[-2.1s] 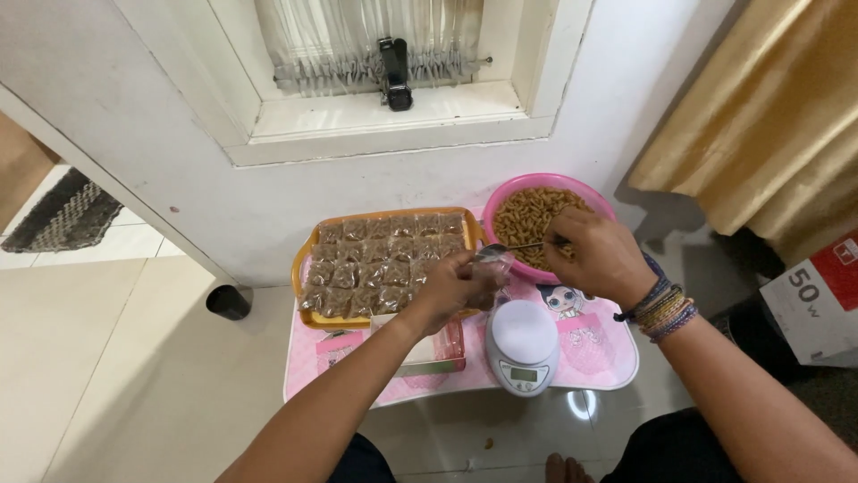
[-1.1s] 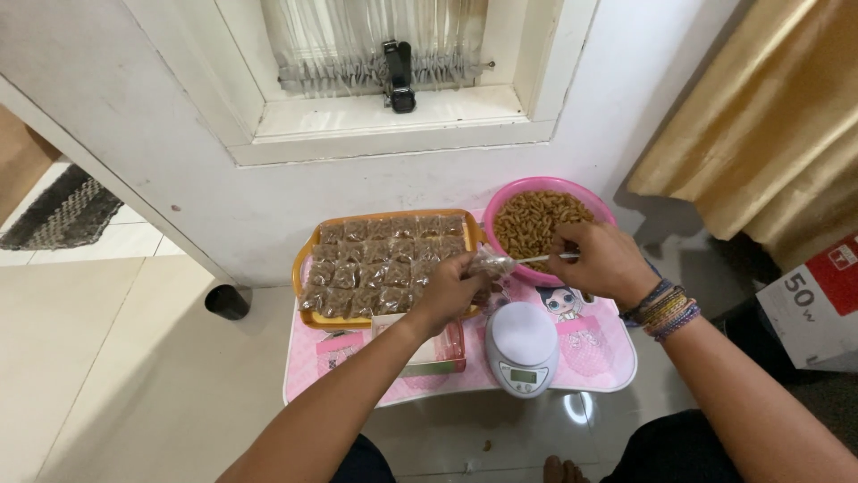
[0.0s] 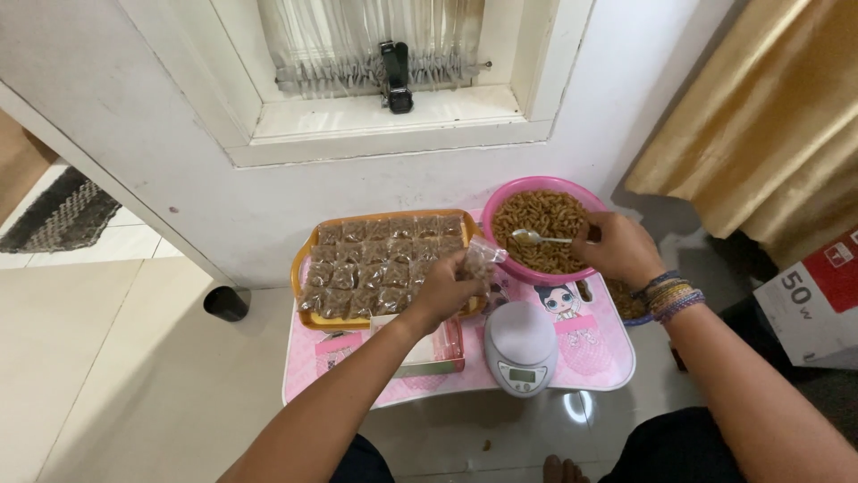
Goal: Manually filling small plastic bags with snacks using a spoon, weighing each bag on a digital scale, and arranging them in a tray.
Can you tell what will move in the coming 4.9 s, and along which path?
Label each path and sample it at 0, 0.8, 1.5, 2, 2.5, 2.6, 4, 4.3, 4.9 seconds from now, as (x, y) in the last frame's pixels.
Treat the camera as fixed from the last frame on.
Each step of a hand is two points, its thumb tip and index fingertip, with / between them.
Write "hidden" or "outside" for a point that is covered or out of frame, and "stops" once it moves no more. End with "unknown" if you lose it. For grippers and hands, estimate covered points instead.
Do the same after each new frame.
metal spoon: (552, 240) hidden hidden (572, 253) (572, 253) (572, 253) (563, 250) stops
small clear snack bag: (480, 262) (495, 268) (503, 280) (525, 327) stops
left hand: (487, 290)/(492, 262) (507, 293)/(506, 277) (519, 299)/(518, 285) (492, 279)/(489, 252) (487, 266)/(481, 250) (487, 267)/(480, 252) (475, 269)/(476, 256) (477, 266)/(475, 254) (479, 263)/(475, 255)
right hand: (576, 243)/(584, 246) (519, 266)/(519, 243) (514, 279)/(510, 262) (530, 293)/(516, 290) (524, 305)/(517, 298) (528, 304)/(518, 297) (561, 262)/(554, 254) (571, 263)/(569, 256) (567, 264)/(569, 265)

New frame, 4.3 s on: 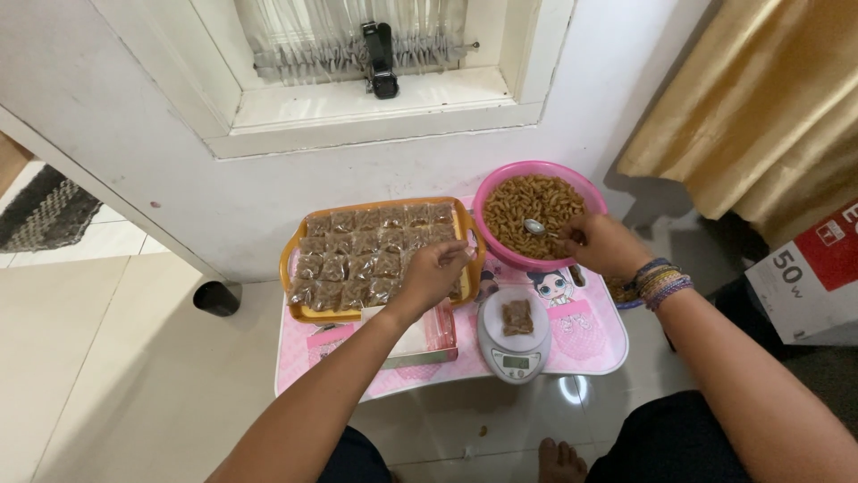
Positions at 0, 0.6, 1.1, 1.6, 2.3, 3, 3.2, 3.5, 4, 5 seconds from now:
metal spoon: (554, 235) (554, 235) (553, 234) (573, 241) stops
small clear snack bag: (516, 317) (516, 317) (516, 317) (516, 317) (512, 320) (494, 266) (494, 260) (494, 261) (491, 268) (496, 288)
left hand: (468, 254)/(466, 242) (470, 251)/(467, 243) (469, 252)/(467, 244) (467, 256)/(467, 243) (477, 260)/(475, 242) (511, 275)/(512, 258) (509, 270)/(512, 256) (506, 265)/(508, 253) (504, 270)/(506, 263) (513, 278)/(514, 276)
right hand: (564, 248)/(562, 242) (560, 250)/(561, 250) (552, 256)/(555, 256) (544, 301)/(532, 289) (536, 298)/(520, 295) (520, 257)/(513, 244) (520, 252)/(518, 237) (511, 259)/(507, 230) (510, 261)/(509, 252) (490, 269)/(488, 263)

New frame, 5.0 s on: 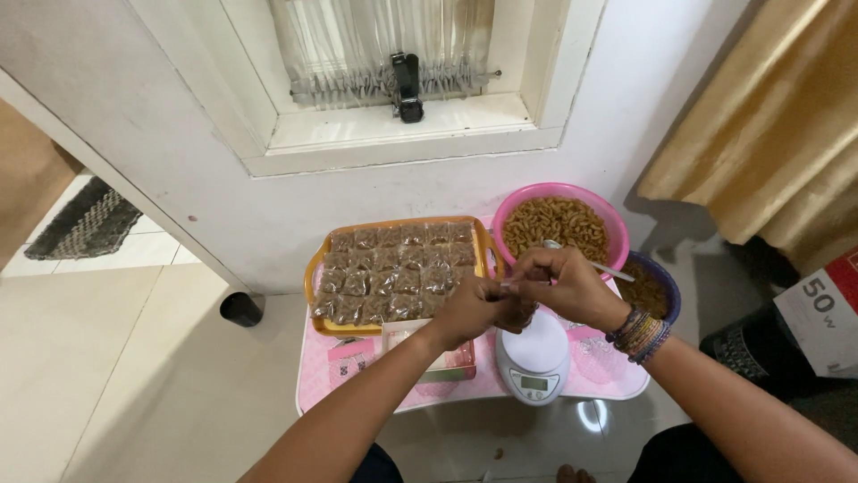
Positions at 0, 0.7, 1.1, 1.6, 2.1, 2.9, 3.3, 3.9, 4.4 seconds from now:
small clear snack bag: (515, 307) (513, 295) (515, 282) (511, 285) (475, 257) (342, 236) (341, 237) (351, 237) (344, 235)
left hand: (532, 298)/(532, 296) (537, 304)/(534, 295) (531, 314)/(523, 256) (526, 306)/(525, 267) (489, 270)/(478, 246) (338, 237)/(331, 228) (339, 239)/(331, 232) (353, 245)/(354, 238) (399, 265)/(401, 255)
right hand: (508, 289)/(507, 283) (512, 275)/(505, 260) (534, 271)/(525, 254) (531, 279)/(525, 253) (548, 259)/(543, 233) (557, 243)/(555, 217) (547, 245)/(544, 219) stops

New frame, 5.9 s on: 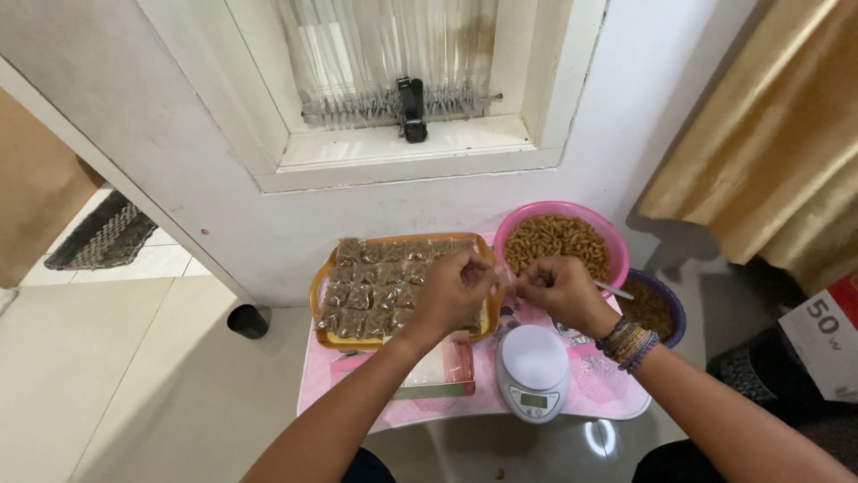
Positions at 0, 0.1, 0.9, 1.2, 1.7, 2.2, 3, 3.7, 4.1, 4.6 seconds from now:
metal spoon: (599, 284) (599, 284) (599, 284) (599, 284) (599, 284) (595, 265) (591, 243) (561, 267) (543, 261) (533, 260)
small clear snack bag: (501, 279) (502, 284) (497, 279) (500, 280) (499, 290) (493, 288) (478, 278) (487, 284) stops
left hand: (499, 278)/(491, 271) (501, 282)/(497, 277) (493, 279)/(494, 283) (507, 298)/(498, 263) (519, 306)/(507, 262) (508, 304)/(502, 277) (499, 286)/(482, 265) (508, 299)/(495, 274) stops
right hand: (517, 287)/(518, 288) (505, 291)/(511, 290) (498, 289)/(499, 287) (514, 282)/(517, 275) (517, 281)/(504, 273) (536, 276)/(519, 277) (610, 261)/(608, 250) (577, 271)/(582, 271) (559, 267)/(568, 263) (553, 265)/(550, 254)

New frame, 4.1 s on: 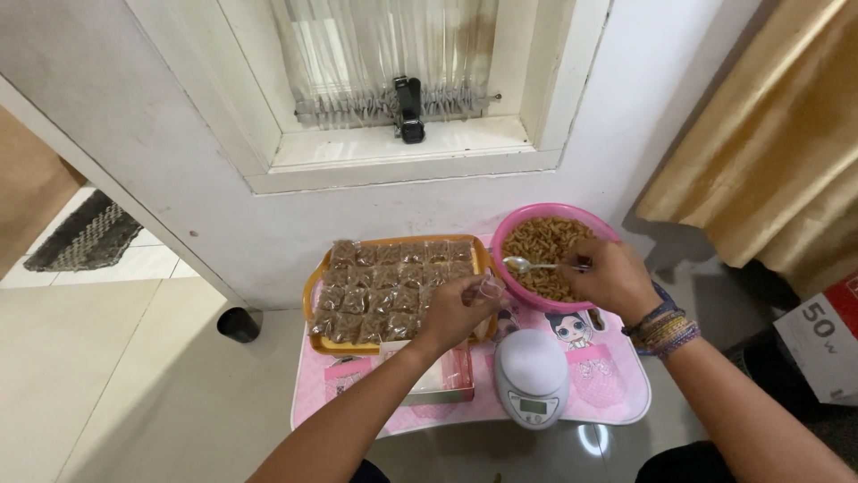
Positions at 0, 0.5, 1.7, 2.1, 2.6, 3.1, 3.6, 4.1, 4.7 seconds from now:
metal spoon: (544, 266) (534, 265) (555, 266) (523, 279) (520, 271) (564, 275) (564, 274) (544, 267) (524, 269)
left hand: (510, 308)/(497, 281) (506, 303)/(495, 280) (504, 298)/(490, 274) (514, 303)/(502, 279) (503, 298)/(492, 279) (498, 293)/(483, 269) (499, 292)/(485, 266) (502, 298)/(487, 273) (508, 298)/(495, 279)
right hand: (559, 270)/(568, 266) (553, 268)/(550, 257) (574, 270)/(582, 272) (542, 278)/(548, 276) (542, 272)/(551, 271) (579, 281)/(581, 278) (578, 278)/(584, 279) (557, 269)/(565, 271) (540, 274)/(546, 268)

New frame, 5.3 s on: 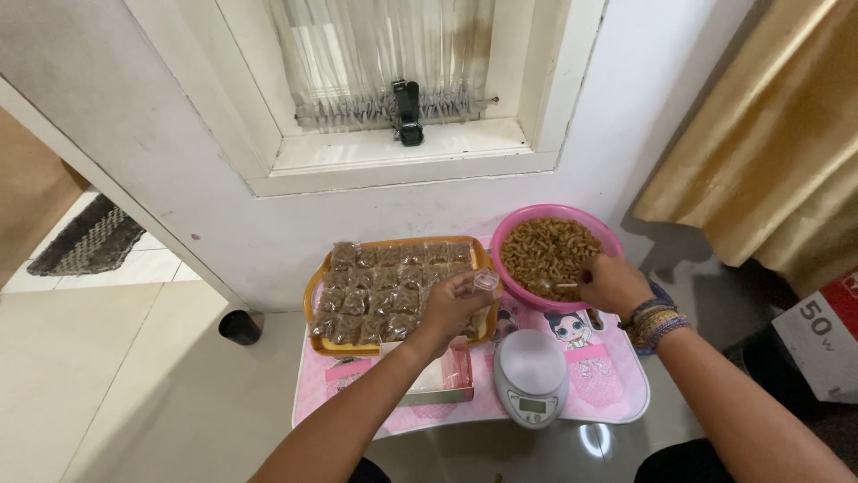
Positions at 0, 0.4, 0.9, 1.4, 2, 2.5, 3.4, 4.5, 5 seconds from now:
metal spoon: (566, 284) (562, 280) (544, 265) (520, 271) (566, 284) (561, 277) (528, 274) (554, 281) (556, 266)
right hand: (579, 285)/(582, 288) (583, 282)/(586, 288) (559, 267)/(568, 277) (535, 278)/(542, 275) (580, 288)/(589, 287) (579, 280)/(583, 281) (543, 278)/(554, 281) (562, 283)/(569, 285) (575, 269)/(581, 273)

